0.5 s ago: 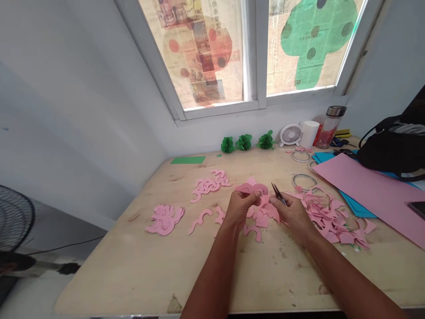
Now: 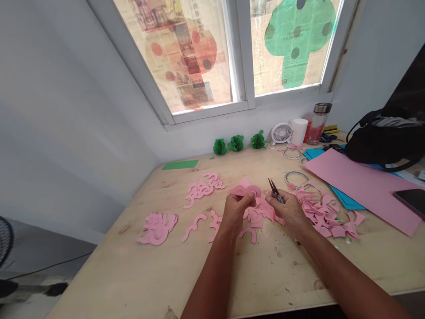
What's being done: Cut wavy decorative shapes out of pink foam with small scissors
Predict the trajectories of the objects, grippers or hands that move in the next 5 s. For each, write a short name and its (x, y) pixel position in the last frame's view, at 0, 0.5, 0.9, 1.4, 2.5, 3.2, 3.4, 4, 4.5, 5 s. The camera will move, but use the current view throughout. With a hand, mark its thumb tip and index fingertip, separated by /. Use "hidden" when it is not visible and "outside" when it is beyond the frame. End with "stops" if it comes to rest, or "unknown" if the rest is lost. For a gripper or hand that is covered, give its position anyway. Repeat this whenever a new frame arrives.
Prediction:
small black-bladed scissors: (276, 192) (276, 193) (280, 190) (265, 197) (261, 201) stops
wavy pink foam piece: (248, 191) (257, 192) (262, 193) (252, 188) (251, 191) stops
left hand: (255, 194)/(256, 202) (258, 195)/(257, 200) (262, 200)/(259, 204) (251, 191)/(250, 196) stops
right hand: (265, 197)/(267, 202) (266, 197)/(268, 201) (269, 193)/(272, 198) (267, 195)/(261, 206) (261, 198)/(259, 213) stops

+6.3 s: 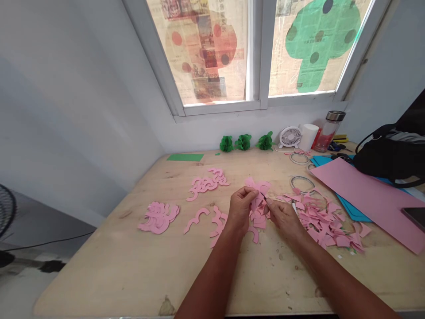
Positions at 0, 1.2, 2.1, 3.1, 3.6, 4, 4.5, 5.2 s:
small black-bladed scissors: (266, 201) (266, 202) (267, 200) (280, 197) (291, 194) (278, 199) (268, 204) (268, 204)
wavy pink foam piece: (259, 194) (260, 196) (261, 198) (266, 198) (274, 193) (262, 187) stops
left hand: (259, 191)/(257, 196) (261, 191)/(258, 197) (262, 190)/(260, 197) (266, 194)/(264, 198) (272, 200)/(269, 204) (261, 192)/(258, 196) stops
right hand: (267, 200)/(266, 216) (268, 199)/(264, 214) (270, 199)/(265, 214) (270, 200)/(270, 205) (278, 194)/(280, 198) (279, 194)/(270, 201) (269, 199)/(264, 211) (269, 199)/(266, 212)

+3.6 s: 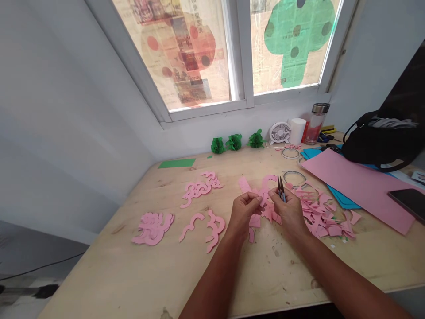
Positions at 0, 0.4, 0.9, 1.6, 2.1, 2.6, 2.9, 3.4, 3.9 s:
small black-bladed scissors: (282, 191) (269, 197) (260, 203) stops
wavy pink foam piece: (265, 191) (252, 186) stops
left hand: (263, 198)/(261, 202) (251, 191)/(250, 195) stops
right hand: (269, 191)/(272, 195) (269, 192)/(262, 200) (260, 197)/(257, 210) stops

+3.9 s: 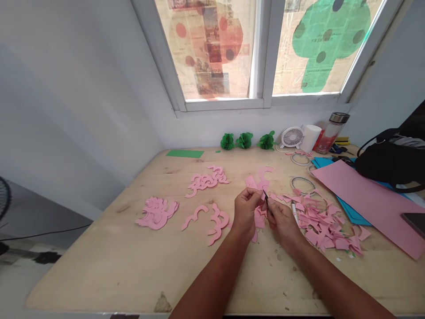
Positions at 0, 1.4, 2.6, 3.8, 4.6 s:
small black-bladed scissors: (267, 202) (267, 202) (268, 202) (267, 201) (283, 195)
wavy pink foam piece: (262, 187) (263, 186) (262, 191) (263, 191) (267, 197)
left hand: (264, 191)/(260, 198) (264, 192)/(260, 198) (263, 191)/(259, 197) (263, 192)/(259, 198) (266, 200)/(262, 201)
right hand: (269, 200)/(264, 211) (269, 199)/(266, 213) (268, 200)/(265, 213) (268, 200)/(263, 212) (273, 197)/(272, 202)

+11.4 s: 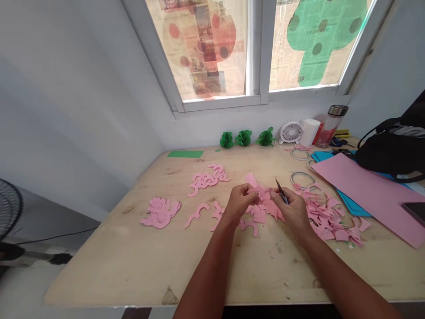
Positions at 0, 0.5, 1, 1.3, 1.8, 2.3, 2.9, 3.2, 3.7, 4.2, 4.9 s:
small black-bladed scissors: (282, 192) (280, 192) (281, 192) (292, 188) (293, 191) (281, 192) (282, 189) (298, 185) (297, 184) (295, 184) (290, 188)
wavy pink foam piece: (264, 195) (265, 197) (265, 197) (264, 194) (277, 194) (264, 193) (233, 189) (208, 182) hidden hidden hidden
rectangular pink foam strip: (251, 179) (251, 179) (251, 179) (251, 179) (251, 179) (251, 179) (251, 179) (251, 179) (255, 185) (254, 187) (269, 182)
left hand: (260, 194)/(258, 199) (266, 197)/(262, 201) (263, 195)/(260, 199) (261, 193)/(259, 197) (277, 199)/(280, 199) (264, 188)/(265, 195) (237, 186)/(238, 187) (219, 192)/(219, 186) (251, 184)/(250, 176) (248, 175)/(245, 173) (259, 174)/(249, 171)
right hand: (269, 194)/(269, 197) (269, 195)/(270, 200) (269, 194)/(272, 199) (278, 187)/(282, 193) (281, 195)/(285, 199) (270, 195)/(272, 198) (274, 192)/(272, 194) (287, 186)/(284, 188) (288, 186)/(284, 189) (287, 187)/(283, 190) (280, 189)/(283, 194)

